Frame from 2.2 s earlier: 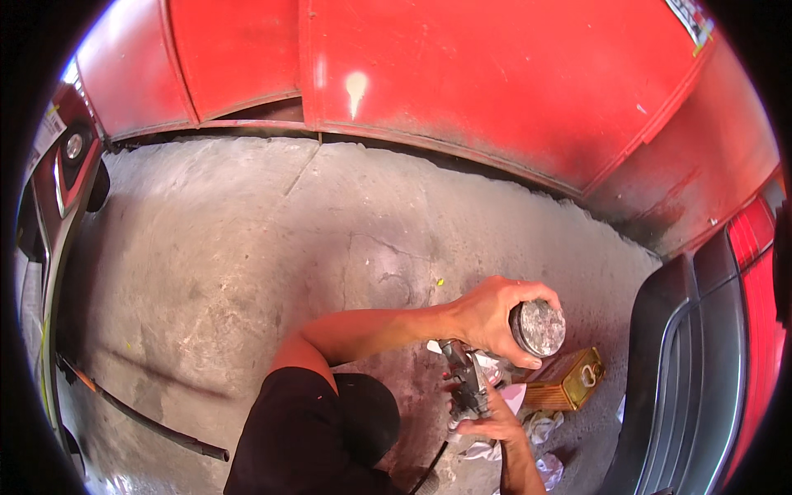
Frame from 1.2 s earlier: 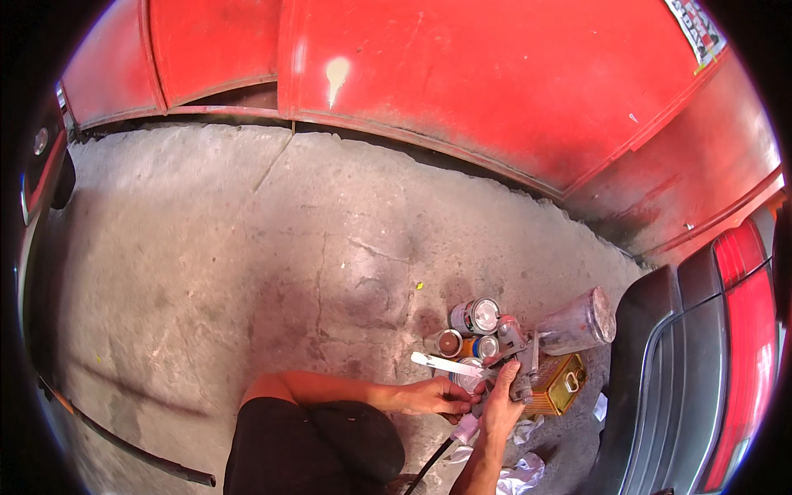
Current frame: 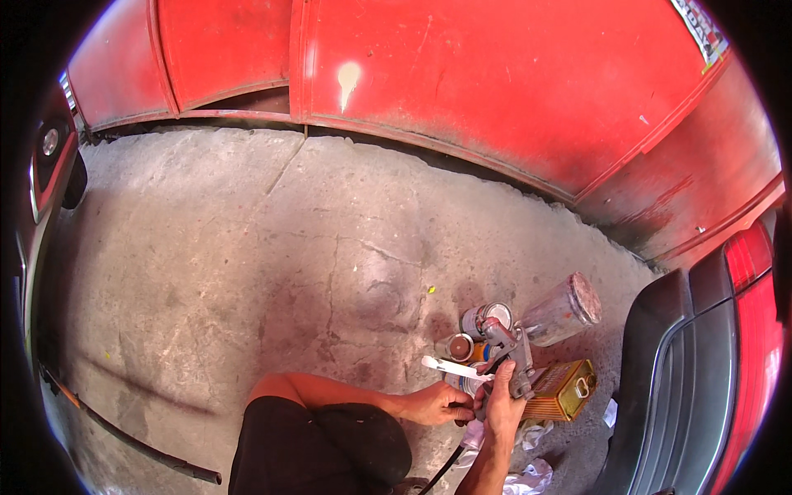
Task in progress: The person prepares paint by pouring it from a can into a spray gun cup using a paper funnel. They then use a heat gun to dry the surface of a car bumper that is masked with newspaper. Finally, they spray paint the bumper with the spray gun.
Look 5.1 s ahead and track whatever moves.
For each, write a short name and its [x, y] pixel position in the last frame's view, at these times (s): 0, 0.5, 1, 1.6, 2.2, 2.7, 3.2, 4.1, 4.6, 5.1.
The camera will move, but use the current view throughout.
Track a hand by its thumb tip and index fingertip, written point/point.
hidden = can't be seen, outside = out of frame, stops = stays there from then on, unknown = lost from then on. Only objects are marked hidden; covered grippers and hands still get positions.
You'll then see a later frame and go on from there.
metal spray gun with paint cup: [525, 343] [528, 346] [528, 347] [515, 342] [519, 347] [517, 346] [526, 350] [519, 479] hidden hidden
left hand: [469, 418]/[471, 414] [470, 417]/[471, 413] [468, 415]/[472, 411] [468, 425]/[471, 418] [465, 421]/[461, 419] [463, 425]/[460, 420] [465, 424]/[469, 416] [535, 396]/[535, 405] outside unknown
right hand: [509, 360]/[491, 368] [510, 361]/[491, 371] [509, 360]/[490, 372] [513, 364]/[489, 369] [504, 364]/[486, 373] [500, 368]/[480, 377] [510, 369]/[492, 374] outside unknown

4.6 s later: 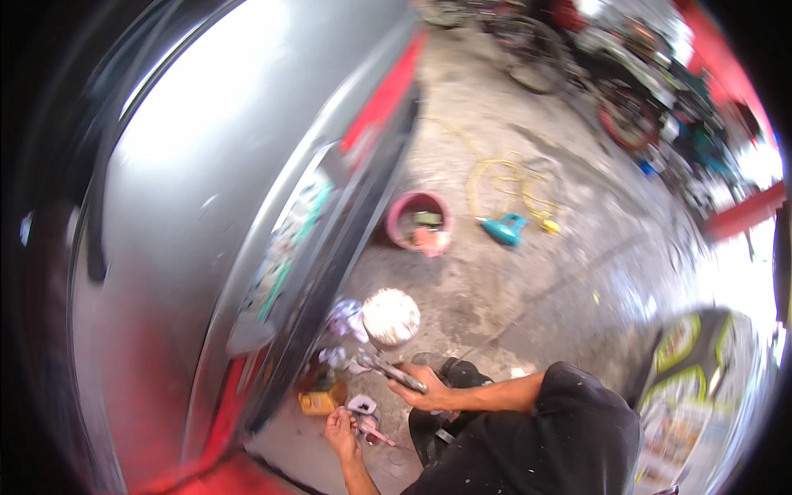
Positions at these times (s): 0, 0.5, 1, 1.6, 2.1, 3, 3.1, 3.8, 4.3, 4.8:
metal spray gun with paint cup: [389, 346] [633, 264] [685, 303] [717, 306] [716, 287] [696, 252] [694, 254] [653, 288] [645, 291] [638, 285]
long reddish air hose: hidden [681, 268] [693, 246] [711, 227] [723, 256] [699, 282] [696, 289] [660, 289] [660, 297] [658, 299]
left hand: [342, 412]/[344, 410] [408, 285]/[406, 302] [487, 223]/[479, 229] [652, 193]/[647, 194] [653, 187]/[643, 181] [693, 244]/[692, 246] [689, 246]/[687, 249] [664, 319]/[655, 324] [674, 334]/[669, 342] [672, 327]/[667, 335]
right hand: [392, 391]/[394, 380] [616, 280]/[609, 284] [675, 289]/[664, 289] [714, 293]/[707, 288] [716, 277]/[711, 273] [699, 253]/[694, 253] [698, 254]/[693, 255] [658, 281]/[655, 284] [648, 279]/[643, 280] [643, 279]/[640, 280]

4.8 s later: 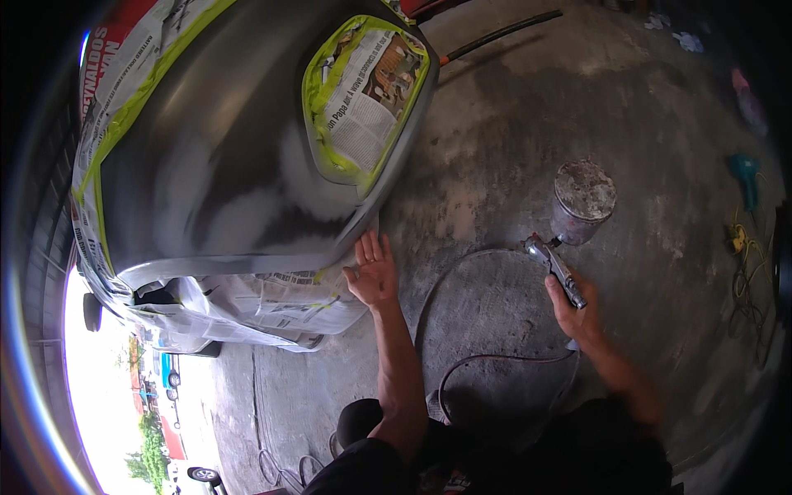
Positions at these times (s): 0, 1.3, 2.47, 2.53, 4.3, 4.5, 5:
metal spray gun with paint cup: [563, 241] [532, 236] [699, 168] [697, 163] [698, 137] stops
teal heat gun: [745, 177] [745, 177] [745, 177] [745, 177] [615, 81] [554, 101] [542, 128]
long reddish air hose: [452, 266] [474, 248] [544, 253] [545, 252] [445, 322] stops
left hand: [347, 263]/[360, 236] [396, 157]/[413, 135] [538, 306]/[531, 295] [521, 298]/[510, 287] [504, 385]/[492, 363] [500, 400]/[488, 383] [484, 363]/[490, 342]
right hand: [549, 277]/[549, 282] [512, 285]/[514, 275] [688, 172]/[688, 188] [684, 165]/[685, 180] [643, 95]/[630, 105] [609, 152]/[588, 139] [570, 182]/[571, 172]

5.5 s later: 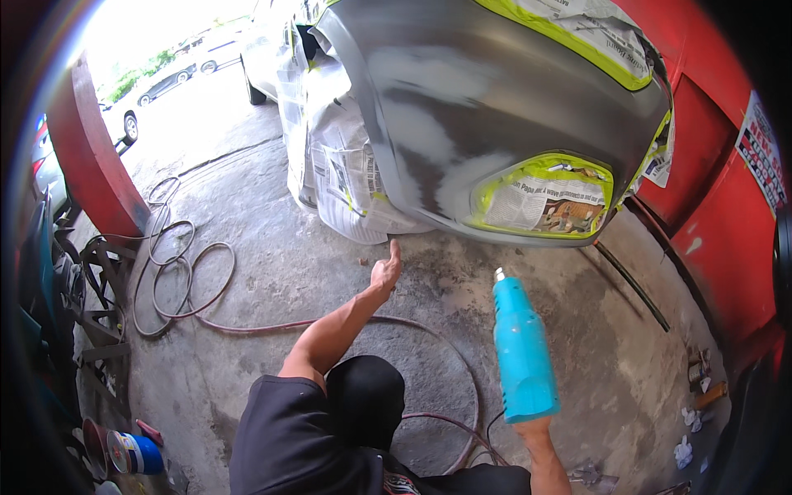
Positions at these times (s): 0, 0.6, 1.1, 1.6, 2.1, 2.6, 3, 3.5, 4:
teal heat gun: [522, 350] [524, 360] [486, 378] [509, 371] [568, 357] [559, 361] [574, 375] [583, 426] [556, 350]
left hand: [401, 249]/[398, 274] [431, 218]/[435, 207] [401, 242]/[407, 243] [388, 240]/[401, 259] [349, 214]/[379, 214] [434, 217]/[449, 205] [489, 233]/[508, 223] [529, 220]/[549, 215] [464, 272]/[466, 279]
right hand: [503, 393]/[510, 377] [507, 401]/[515, 399] [499, 416]/[503, 408] [507, 407]/[512, 397] [542, 394]/[544, 390] [541, 395]/[544, 388] [547, 399]/[557, 394] [558, 432]/[568, 424] [540, 359]/[539, 361]

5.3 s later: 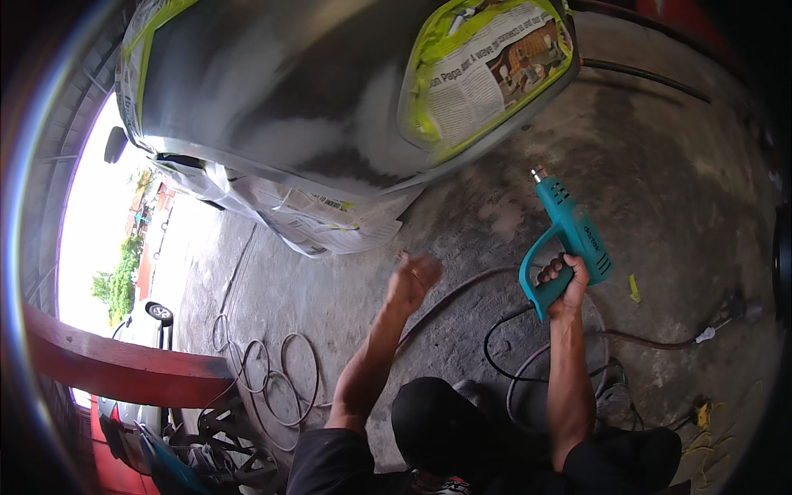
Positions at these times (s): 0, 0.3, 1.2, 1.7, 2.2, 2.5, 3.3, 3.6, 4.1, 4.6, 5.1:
teal heat gun: [569, 238] [582, 235] [529, 233] [591, 173] [598, 175] [666, 173] [693, 185] [686, 184] [625, 162] [611, 167] [645, 173]
left hand: [401, 275]/[420, 269] [370, 198]/[379, 176] [387, 272]/[382, 285] [423, 422]/[383, 404] [440, 425]/[422, 401] [566, 64]/[575, 47] [473, 122]/[467, 132] [498, 187]/[474, 194] [422, 294]/[420, 289] [480, 347]/[442, 324] [542, 141]/[538, 123]
right hand: [564, 257]/[561, 262] [578, 254]/[577, 256] [532, 255]/[530, 257] [585, 188]/[583, 191] [593, 184]/[592, 187] [658, 182]/[654, 186] [683, 187]/[680, 191] [678, 190]/[674, 195] [626, 187]/[623, 192] [608, 186]/[607, 191] [636, 183]/[634, 188]

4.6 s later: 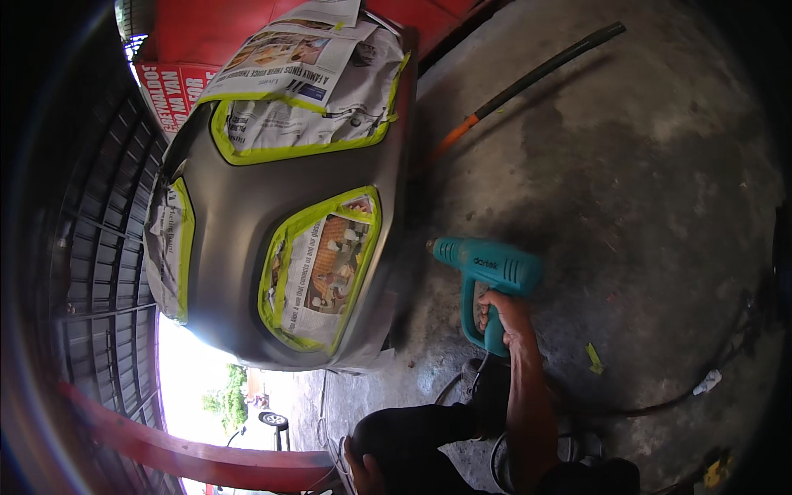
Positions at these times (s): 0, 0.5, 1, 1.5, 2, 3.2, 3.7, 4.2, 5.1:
teal heat gun: [488, 271] [537, 247] [541, 256] [550, 244] [507, 273] [497, 326] [434, 370] [348, 374] [269, 384]
left hand: [369, 452]/[354, 439] [404, 293]/[407, 270] [421, 164]/[420, 144] [440, 272]/[441, 241] [363, 480]/[392, 473] [387, 431]/[391, 435] [402, 456]/[389, 447] outside outside/[400, 488]
right hand: [485, 297]/[487, 301] [522, 272]/[524, 277] [534, 287]/[537, 286] [547, 287]/[552, 281] [502, 300]/[507, 304] [493, 357]/[500, 350] [449, 403]/[451, 398] [370, 413]/[375, 404] [293, 409]/[290, 398]

